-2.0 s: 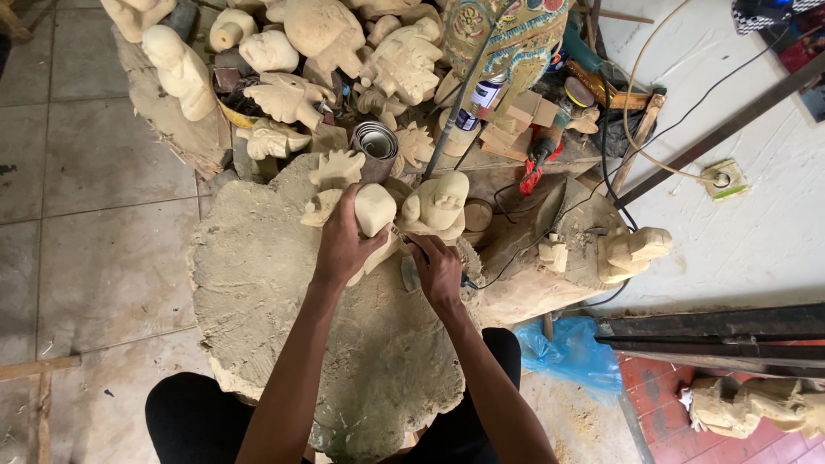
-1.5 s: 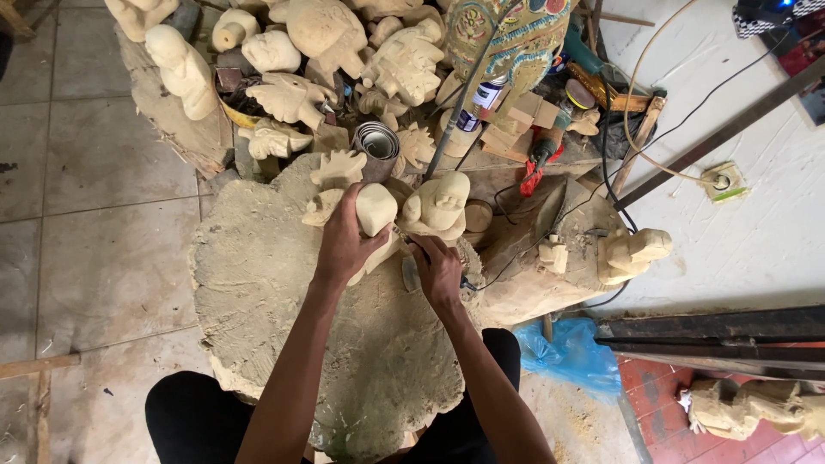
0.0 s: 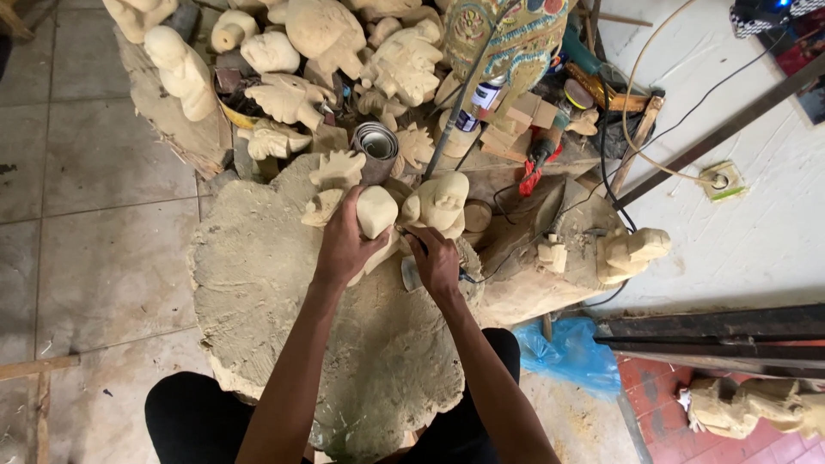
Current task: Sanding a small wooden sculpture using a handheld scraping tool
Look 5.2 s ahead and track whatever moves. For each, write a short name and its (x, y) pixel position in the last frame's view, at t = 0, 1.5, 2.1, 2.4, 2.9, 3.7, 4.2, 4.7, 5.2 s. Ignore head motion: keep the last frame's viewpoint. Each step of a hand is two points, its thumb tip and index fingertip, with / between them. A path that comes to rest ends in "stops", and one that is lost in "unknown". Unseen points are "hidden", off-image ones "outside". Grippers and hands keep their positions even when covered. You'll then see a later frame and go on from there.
right hand: (404, 235)/(403, 229) (409, 247)/(407, 241) (408, 248)/(408, 240) (412, 248)/(411, 241) (416, 247)/(414, 240) (411, 244)/(408, 236) (412, 251)/(409, 244) (411, 249)/(410, 240) (409, 255)/(408, 249)

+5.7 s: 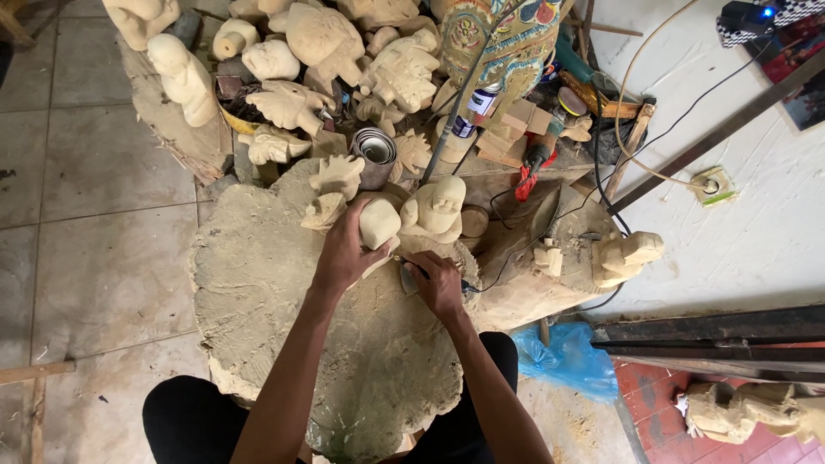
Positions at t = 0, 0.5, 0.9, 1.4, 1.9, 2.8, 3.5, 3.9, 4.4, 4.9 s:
left hand: (393, 245)/(368, 198) (387, 226)/(366, 185) (388, 219)/(369, 169) (395, 222)/(372, 171) (392, 218)/(367, 169) (389, 217)/(360, 170) stops
right hand: (405, 262)/(401, 256) (419, 258)/(414, 250) (418, 260)/(416, 252) (419, 259)/(419, 251) (417, 266)/(416, 258) (414, 268)/(414, 259) (407, 274)/(408, 266) (413, 266)/(414, 260) stops

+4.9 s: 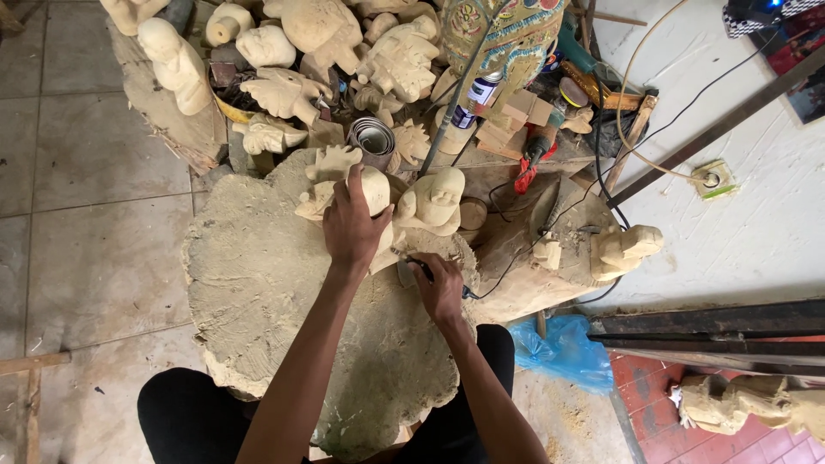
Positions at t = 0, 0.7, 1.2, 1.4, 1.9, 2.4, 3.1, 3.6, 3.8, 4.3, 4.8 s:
right hand: (408, 263)/(411, 256) (415, 254)/(418, 248) (409, 258)/(412, 253) (413, 250)/(416, 246) (411, 252)/(415, 248) (410, 260)/(412, 258) (398, 264)/(401, 260) (398, 272)/(398, 265) (397, 270)/(397, 263) (394, 269)/(394, 262) (390, 274)/(389, 266)

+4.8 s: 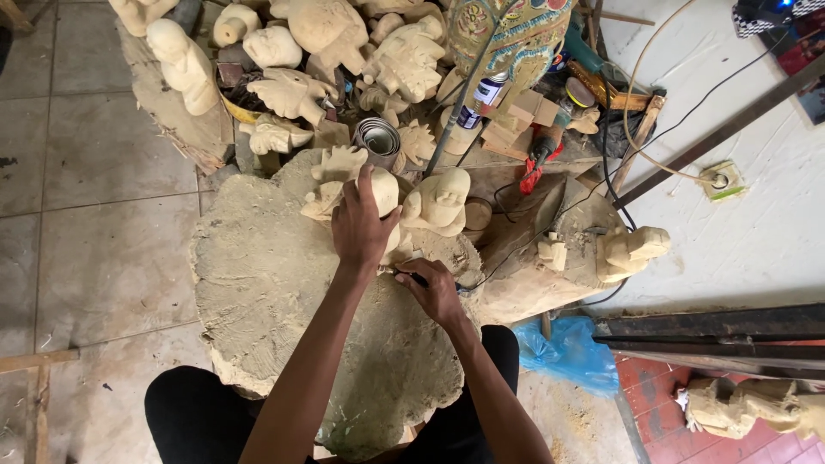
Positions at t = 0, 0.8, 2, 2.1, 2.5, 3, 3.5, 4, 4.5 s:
black corded rotary sanding tool: (425, 280) (429, 276) (435, 271) (439, 270) (433, 275) (438, 270) stops
right hand: (395, 275)/(394, 267) (400, 269)/(403, 262) (412, 263)/(414, 257) (419, 256)/(421, 252) (410, 267)/(413, 263) (419, 258)/(420, 254) stops

